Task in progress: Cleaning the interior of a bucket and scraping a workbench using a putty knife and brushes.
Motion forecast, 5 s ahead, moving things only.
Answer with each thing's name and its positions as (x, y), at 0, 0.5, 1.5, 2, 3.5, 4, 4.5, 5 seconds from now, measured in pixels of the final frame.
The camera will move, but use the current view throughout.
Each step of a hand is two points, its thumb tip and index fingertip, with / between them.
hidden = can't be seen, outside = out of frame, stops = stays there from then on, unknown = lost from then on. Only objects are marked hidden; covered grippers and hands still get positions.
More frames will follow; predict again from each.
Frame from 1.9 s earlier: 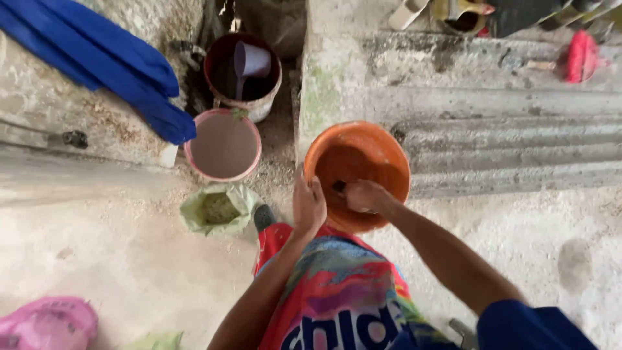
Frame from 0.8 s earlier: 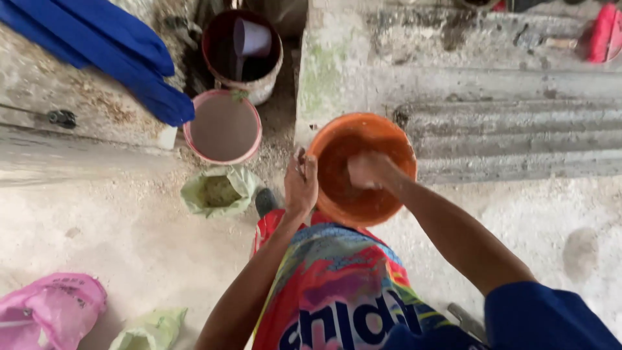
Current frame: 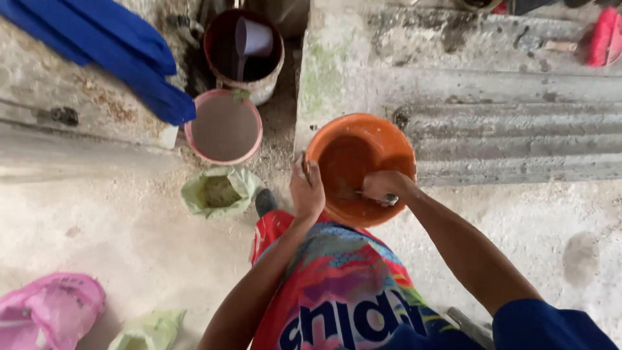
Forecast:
orange plastic bucket: (360, 169) (362, 169) (362, 171) (363, 172) (170, 252) (176, 259) (196, 258) (181, 279)
putty knife: (367, 194) (363, 184) (340, 162) (354, 172) (287, 164) (302, 161) (298, 124) (298, 145)
left hand: (314, 159)/(302, 151) (317, 154)/(303, 141) (319, 160)/(302, 147) (318, 171)/(315, 163) (181, 287)/(168, 283) (187, 296)/(174, 291) (214, 304)/(183, 301) (207, 324)/(191, 325)
right hand: (370, 189)/(375, 191) (358, 182)/(361, 187) (355, 165)/(358, 169) (358, 180)/(375, 188) (298, 169)/(289, 160) (305, 161)/(310, 158) (307, 126)/(318, 118) (306, 146)/(327, 141)

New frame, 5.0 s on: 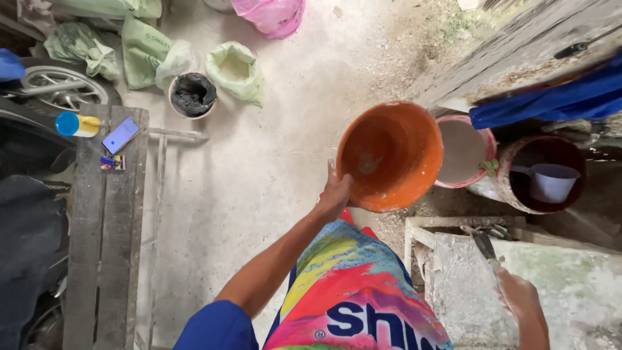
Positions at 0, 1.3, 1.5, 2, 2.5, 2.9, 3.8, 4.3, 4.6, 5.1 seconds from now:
orange plastic bucket: (390, 157) (483, 89) (493, 109) (535, 236) (564, 323) (566, 336) (559, 312) (550, 299) (552, 308) (569, 331)
putty knife: (491, 257) (482, 181) (487, 195) (530, 256) (501, 257) (516, 295) (524, 328) (489, 285) (499, 315) (494, 314)
left hand: (346, 181)/(334, 160) (428, 110)/(452, 105) (436, 126)/(457, 109) (494, 195)/(504, 169) (563, 280)/(587, 281) (566, 292)/(608, 302) (532, 298)/(552, 256) (527, 289)/(535, 249) (541, 301)/(550, 256) (561, 311)/(584, 277)
right hand: (496, 268)/(497, 288) (476, 179)/(472, 182) (497, 187)/(491, 192) (518, 267)/(514, 262) (493, 265)/(501, 263) (486, 286)/(505, 287) (487, 315)/(512, 316) (471, 289)/(487, 292) (474, 308)/(497, 319) (466, 309)/(493, 314)

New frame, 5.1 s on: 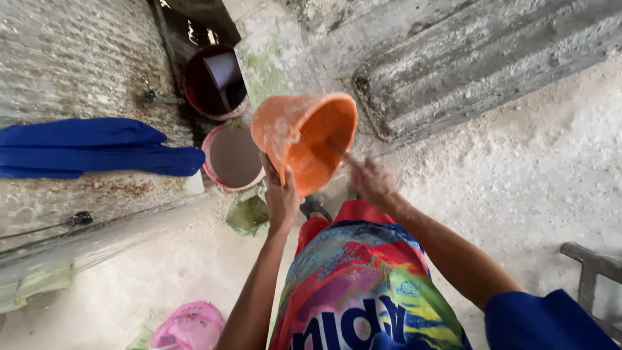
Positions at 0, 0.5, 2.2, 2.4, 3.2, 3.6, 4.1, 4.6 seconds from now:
orange plastic bucket: (304, 140) (278, 136) (160, 220) (153, 245) (220, 159) (284, 92) (286, 97) (287, 85)
putty knife: (342, 154) (322, 171) (309, 109) (219, 212) (302, 99) outside outside outside
left hand: (287, 168)/(257, 157) (245, 168)/(242, 172) (181, 253)/(145, 252) (146, 291)/(135, 288) (205, 198)/(191, 189) (247, 121)/(263, 128) (268, 124)/(272, 128) (272, 121)/(272, 119)
right hand: (352, 174)/(341, 158) (348, 177)/(337, 166) (306, 147)/(307, 133) (238, 233)/(237, 206) (316, 121)/(319, 109) (385, 1)/outside outside outside

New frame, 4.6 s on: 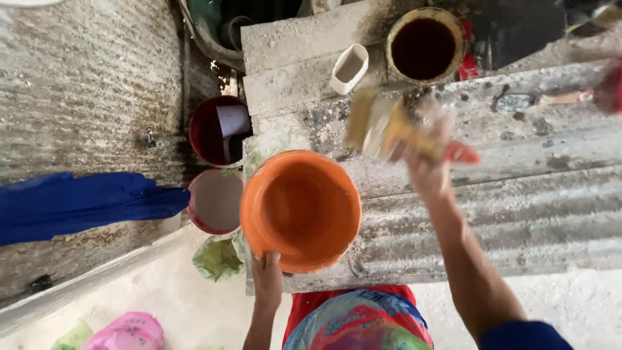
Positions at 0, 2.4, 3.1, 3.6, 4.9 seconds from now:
orange plastic bucket: (300, 210) (276, 217) (285, 286) (269, 278) (258, 306)
yellow paintbrush with red tip: (403, 134) (313, 248) (308, 259) (307, 279) (285, 286)
left hand: (275, 254)/(275, 241) (266, 270)/(271, 266) (270, 318)/(256, 295) (248, 314)/(233, 291) (248, 337)/(227, 306)
right hand: (414, 139)/(417, 121) (289, 260)/(300, 253) (301, 254)/(307, 249) (288, 275)/(293, 266) (277, 284)/(277, 273)

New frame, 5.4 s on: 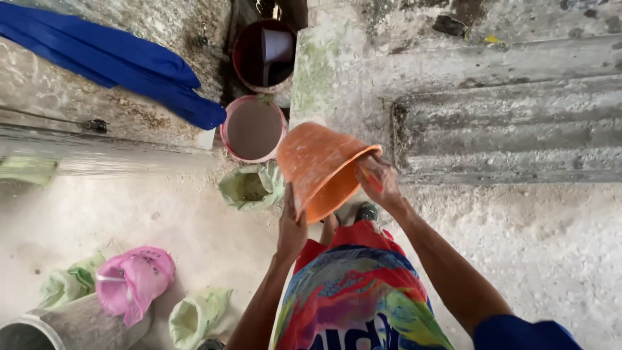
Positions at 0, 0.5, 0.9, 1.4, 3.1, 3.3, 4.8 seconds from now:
orange plastic bucket: (323, 169) (343, 168) (356, 163) (343, 173) (328, 176) (325, 180) (340, 176)
yellow paintbrush with red tip: (369, 175) (395, 179) (401, 192) (351, 189) (339, 195) (356, 177) (386, 195)
left hand: (297, 202)/(284, 176) (310, 191)/(298, 170) (328, 202)/(309, 183) (326, 208)/(300, 189) (314, 211)/(291, 192) (325, 216)/(288, 184) (319, 208)/(295, 189)
right hand: (350, 169)/(349, 166) (376, 183)/(379, 177) (390, 202)/(389, 198) (348, 178)/(345, 180) (341, 180)/(340, 184) (356, 186)/(358, 186) (372, 197)/(370, 191)

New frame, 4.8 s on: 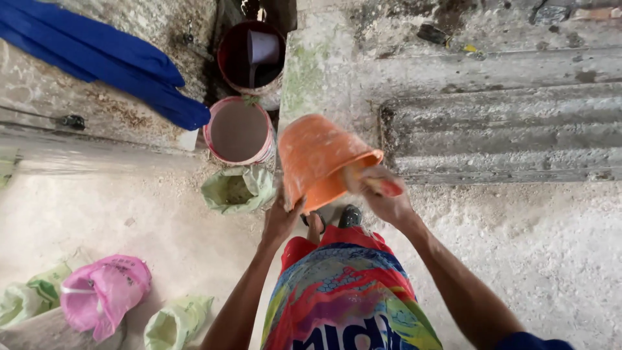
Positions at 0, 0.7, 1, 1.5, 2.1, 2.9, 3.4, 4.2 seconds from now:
orange plastic bucket: (325, 162) (306, 162) (305, 156) (315, 145) (306, 96) (298, 108) (328, 112) (240, 115)
yellow paintbrush with red tip: (371, 182) (352, 168) (323, 191) (326, 202) (411, 165) outside outside outside
left hand: (303, 195)/(278, 175) (291, 191)/(265, 166) (285, 191)/(264, 167) (281, 177)/(265, 160) (277, 122)/(289, 134) (255, 80)/(246, 89) (288, 114)/(294, 128) (224, 149)/(229, 149)
right hand: (357, 184)/(355, 179) (335, 160)/(331, 150) (327, 184)/(323, 184) (337, 194)/(335, 196) (416, 168)/(417, 166) outside outside (350, 146)/(351, 146)

